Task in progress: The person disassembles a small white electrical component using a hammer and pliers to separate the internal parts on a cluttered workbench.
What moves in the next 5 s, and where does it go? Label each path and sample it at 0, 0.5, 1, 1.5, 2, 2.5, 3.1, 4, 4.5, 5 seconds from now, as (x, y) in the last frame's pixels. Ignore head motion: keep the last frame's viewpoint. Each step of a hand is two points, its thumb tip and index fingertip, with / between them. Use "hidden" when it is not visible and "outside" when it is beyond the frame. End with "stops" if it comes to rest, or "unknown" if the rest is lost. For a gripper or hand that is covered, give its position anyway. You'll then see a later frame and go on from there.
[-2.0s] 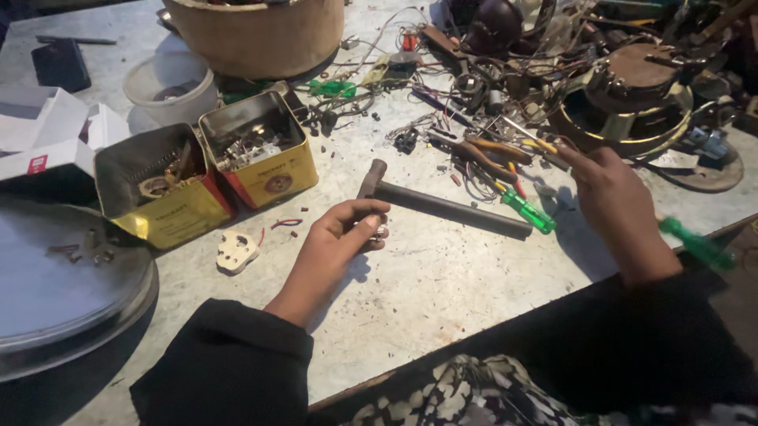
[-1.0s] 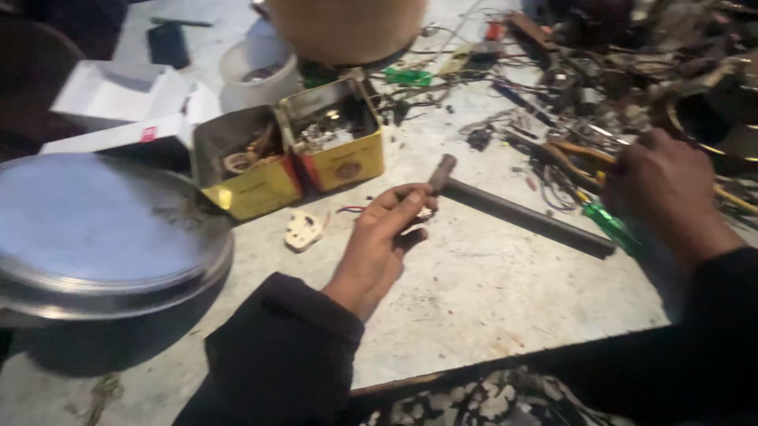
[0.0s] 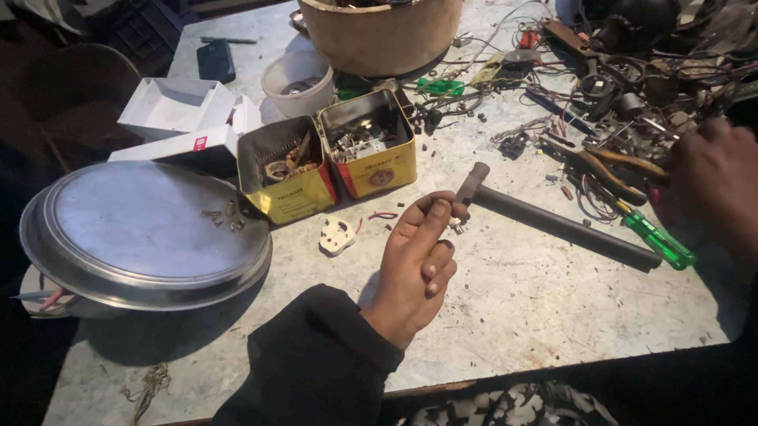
pliers with red and yellow handles: (659, 201) (582, 197) (486, 193) (479, 219) (484, 207) (478, 204) (478, 201) (476, 204) stops
small white electrical component with metal parts: (455, 224) (459, 227) (460, 222) (462, 217) (436, 185) (433, 187) (432, 180) stops
left hand: (437, 208)/(451, 203) (442, 211)/(453, 208) (450, 208)/(461, 193) (450, 210)/(457, 197) (426, 192)/(430, 178) (410, 189)/(420, 178) (440, 201)/(427, 172) (438, 199)/(422, 170) (434, 198)/(417, 169) (440, 197)/(427, 169)
right hand: (660, 189)/(675, 163) (677, 171)/(685, 147) (532, 203)/(513, 193) (515, 288)/(469, 225) (501, 259)/(495, 177) (507, 251)/(492, 176) (503, 247)/(494, 179) (503, 253)/(490, 191) (506, 252)/(488, 189) (505, 253)/(485, 200)

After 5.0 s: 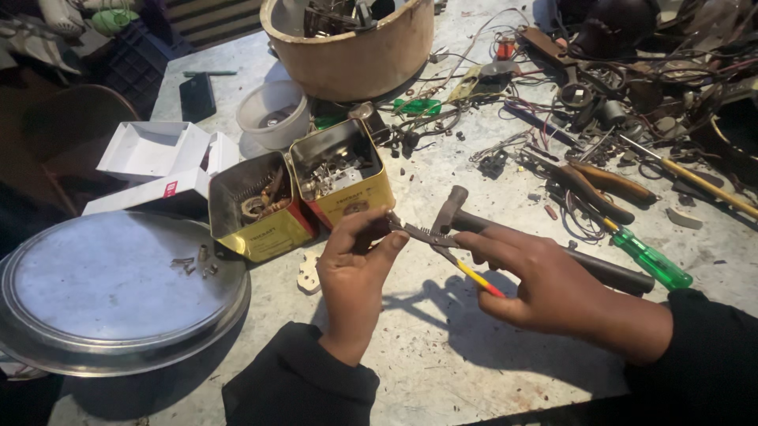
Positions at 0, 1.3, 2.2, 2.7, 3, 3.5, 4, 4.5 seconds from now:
small white electrical component with metal parts: (393, 221) (397, 220) (402, 228) (402, 227) (405, 225) (409, 225) (409, 231) (414, 231)
left hand: (403, 241)/(388, 211) (408, 241)/(397, 207) (406, 237)/(399, 219) (405, 236)/(390, 237) (401, 232)/(399, 220) (401, 231)/(401, 214) (406, 235)/(402, 222) (411, 233)/(394, 237)
right hand: (482, 296)/(456, 237) (483, 297)/(452, 239) (491, 277)/(469, 226) (484, 280)/(464, 218) (484, 291)/(466, 217) (487, 291)/(467, 222) (482, 294)/(460, 235) (480, 288)/(468, 227)

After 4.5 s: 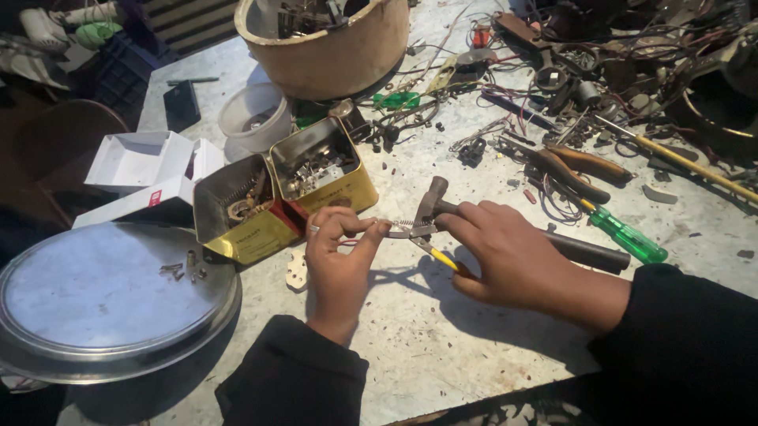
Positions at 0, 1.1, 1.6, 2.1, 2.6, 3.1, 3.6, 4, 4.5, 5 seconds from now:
pliers with red and yellow handles: (426, 238) (426, 232) (430, 231) (435, 235) (434, 236) (427, 235) (427, 228) (511, 157) (526, 150) (620, 145)
small white electrical component with metal parts: (388, 225) (383, 224) (382, 228) (380, 229) (377, 230) (385, 230) (363, 216) (373, 222) (373, 221) hidden
left hand: (385, 227)/(369, 232) (367, 223)/(375, 213) (367, 226)/(372, 216) (372, 234)/(383, 212) (368, 232)/(374, 221) (368, 231)/(376, 226) (350, 218)/(362, 207) (354, 216)/(363, 213) (376, 229)/(382, 214) (159, 251)/(155, 254)
right hand: (458, 276)/(441, 217) (461, 257)/(439, 206) (459, 257)/(440, 206) (471, 253)/(449, 218) (478, 242)/(452, 214) (471, 229)/(453, 209) (463, 232)/(443, 205) (506, 197)/(515, 131) (517, 170)/(532, 124) (492, 185)/(490, 143)

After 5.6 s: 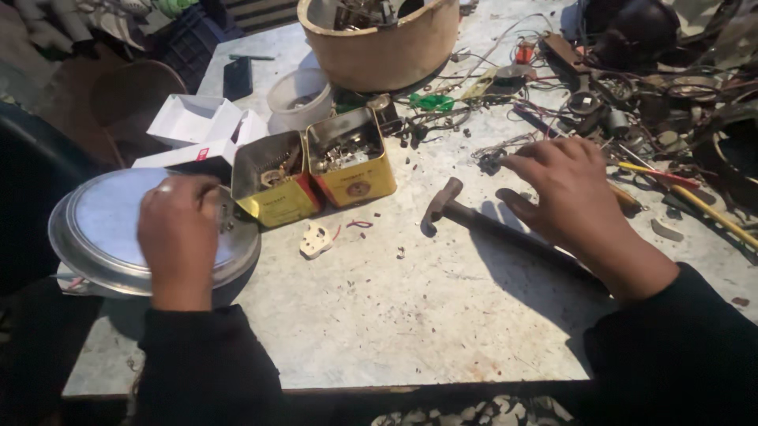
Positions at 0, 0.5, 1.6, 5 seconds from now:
claw hammer with dark handle: (515, 238) (515, 238) (563, 166) (706, 171)
left hand: (215, 193)/(213, 186) (331, 166)/(338, 155) (385, 245)/(379, 217) (355, 204)/(347, 181)
right hand: (506, 199)/(505, 161) (503, 205)/(498, 171) (525, 172)/(528, 156) outside

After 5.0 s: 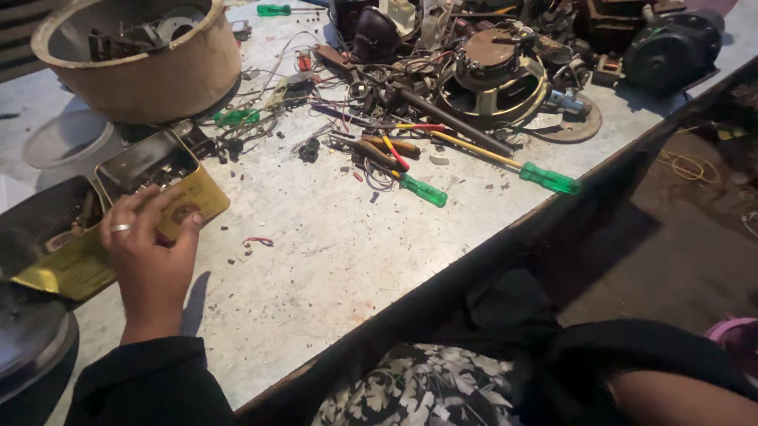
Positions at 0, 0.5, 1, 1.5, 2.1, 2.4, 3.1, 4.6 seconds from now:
long screwdriver with yellow shaft and green handle: (497, 159) (497, 159) (497, 159) (497, 159) (497, 159) (483, 165) (472, 183) (472, 183)
left hand: (198, 222)/(179, 199) (208, 222)/(191, 207) (214, 225)/(196, 208) (216, 222)/(202, 201) (243, 219)/(231, 200) (246, 217)/(234, 198) (245, 222)/(234, 202) (253, 221)/(241, 197)
right hand: outside outside (671, 278)/(656, 255) (522, 150)/(532, 151) (522, 143)/(524, 141) (514, 157)/(500, 150) (532, 140)/(536, 136) (543, 97)/(543, 82)

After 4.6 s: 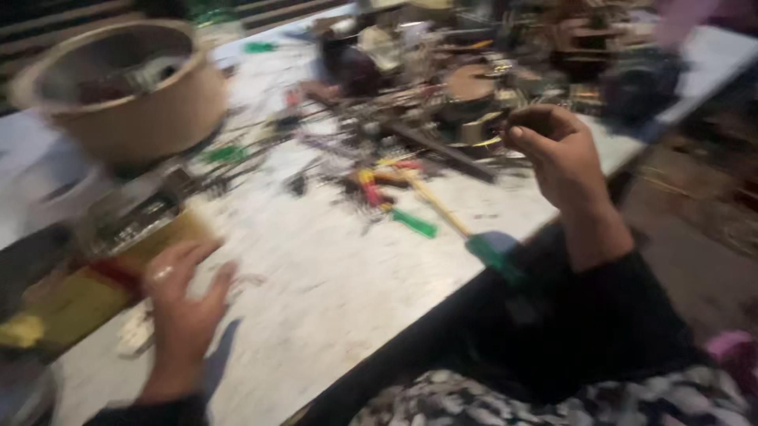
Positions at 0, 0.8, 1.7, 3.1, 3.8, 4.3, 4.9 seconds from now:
left hand: (230, 268)/(216, 244) (135, 243)/(132, 224) (127, 322)/(116, 311) (217, 273)/(214, 254) (226, 277)/(223, 261) (219, 281)/(213, 268) (239, 277)/(234, 250)
right hand: (519, 128)/(517, 114) (345, 294)/(314, 266) (557, 227)/(537, 207) (275, 213)/(275, 210) (393, 93)/(396, 81) (462, 93)/(470, 83) (279, 236)/(272, 230)

